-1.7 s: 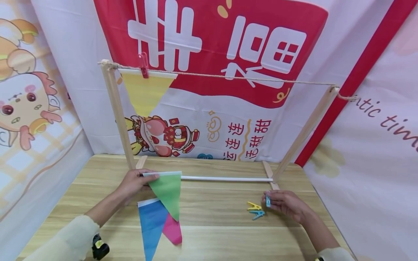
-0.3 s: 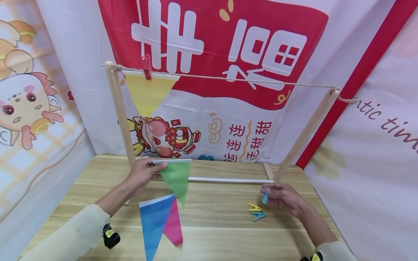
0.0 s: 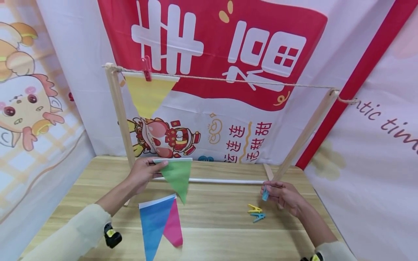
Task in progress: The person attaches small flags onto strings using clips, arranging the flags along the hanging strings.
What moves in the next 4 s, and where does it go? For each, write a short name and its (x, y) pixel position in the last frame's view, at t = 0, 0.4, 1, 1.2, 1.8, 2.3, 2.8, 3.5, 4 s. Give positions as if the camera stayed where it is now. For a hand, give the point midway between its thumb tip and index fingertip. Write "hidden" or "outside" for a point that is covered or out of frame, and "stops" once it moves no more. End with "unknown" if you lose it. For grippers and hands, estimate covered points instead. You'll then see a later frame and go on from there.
green triangular flag: (178, 175) (179, 172) (181, 161) (182, 158) (189, 152) (191, 149) (191, 142) (194, 134) (199, 127)
light blue clip: (265, 194) (265, 189) (262, 182) (261, 180) (261, 173) (260, 167) (260, 160) (260, 151) (260, 143)
left hand: (165, 161) (167, 157) (168, 146) (169, 144) (175, 138) (177, 134) (177, 127) (177, 118) (183, 109)
right hand: (260, 184) (260, 180) (257, 174) (257, 172) (256, 164) (255, 158) (256, 149) (255, 141) (256, 134)

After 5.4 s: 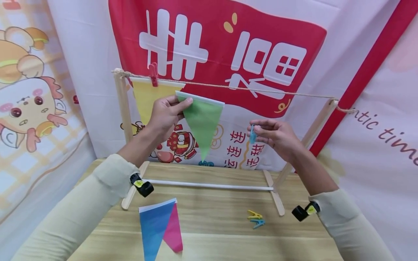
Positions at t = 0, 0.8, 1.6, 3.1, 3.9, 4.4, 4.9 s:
green triangular flag: (202, 118) (208, 113) (213, 112) stops
light blue clip: (253, 136) (250, 124) (246, 109) (232, 76) (217, 80) (214, 83) (214, 85)
left hand: (188, 97) (193, 95) (196, 91) (198, 88) stops
right hand: (248, 125) (245, 112) (242, 98) (229, 62) (213, 65) (207, 70) (207, 73)

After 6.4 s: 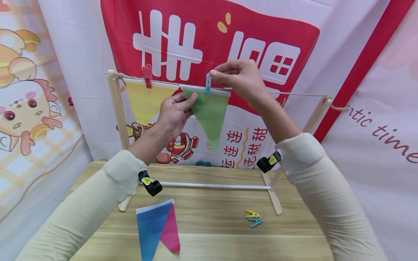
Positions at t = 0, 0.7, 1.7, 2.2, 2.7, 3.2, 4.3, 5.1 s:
left hand: (193, 91) (192, 97) (190, 109) (188, 116) (187, 124) (185, 131) (178, 151) (170, 169)
right hand: (208, 72) (222, 69) (230, 100) (232, 115) (236, 125) (239, 137) (244, 160) (244, 180)

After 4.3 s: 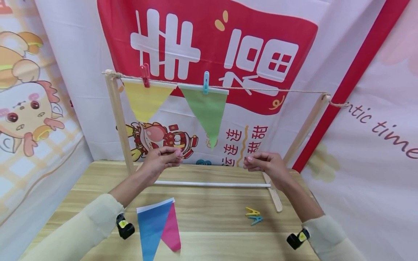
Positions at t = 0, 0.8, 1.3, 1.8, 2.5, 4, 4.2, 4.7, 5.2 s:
blue triangular flag: (153, 224) (153, 224) (153, 224) (153, 224) (153, 225) (152, 220) (152, 219) (154, 217) (158, 211)
yellow clip: (253, 212) (253, 212) (253, 212) (253, 212) (249, 210) (249, 206) (250, 203) stops
left hand: (178, 150) (170, 168) (167, 177) (164, 188) (155, 203) (155, 200) (154, 199) (158, 198) (166, 194)
right hand: (243, 158) (243, 178) (246, 190) (247, 200) (243, 209) (240, 201) (242, 197) (244, 194) (243, 193)

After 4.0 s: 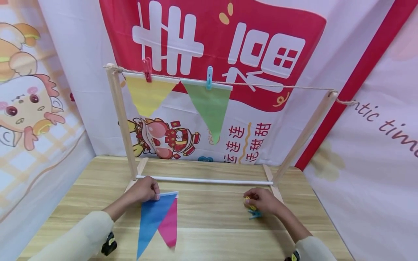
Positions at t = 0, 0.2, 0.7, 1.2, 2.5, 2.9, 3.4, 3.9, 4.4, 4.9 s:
blue triangular flag: (153, 215) (153, 214) (155, 213) (160, 207) (181, 177) (183, 174) (188, 166) (196, 161) (205, 149) (207, 140)
yellow clip: (251, 204) (252, 201) (252, 198) (252, 198) (259, 180) (260, 168) (260, 157) (261, 147) (264, 139) (266, 132)
left hand: (156, 195) (156, 194) (160, 194) (167, 190) (181, 168) (186, 165) (189, 156) (197, 148) (203, 137) (205, 127)
right hand: (241, 198) (244, 194) (246, 191) (245, 190) (252, 172) (254, 160) (255, 149) (256, 139) (258, 130) (260, 123)

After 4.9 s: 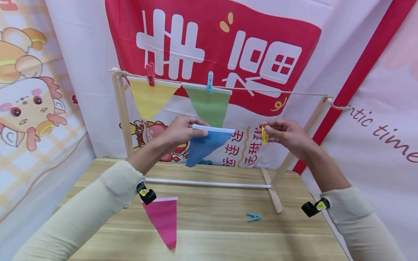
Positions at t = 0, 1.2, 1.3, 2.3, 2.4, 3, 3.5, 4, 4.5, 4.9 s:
blue triangular flag: (207, 142) (218, 132) (220, 132) (228, 124) (229, 123) (233, 119) (237, 117) (242, 114) (246, 110) (247, 108)
yellow clip: (264, 136) (263, 122) (262, 120) (259, 107) (258, 106) (259, 98) (260, 93) (260, 88) (259, 83) (258, 80)
left hand: (205, 130) (214, 119) (214, 118) (220, 109) (221, 109) (225, 106) (228, 103) (232, 100) (236, 96) (236, 94)
right hand: (258, 127) (256, 111) (256, 109) (252, 96) (252, 94) (253, 87) (254, 82) (255, 76) (255, 70) (254, 67)

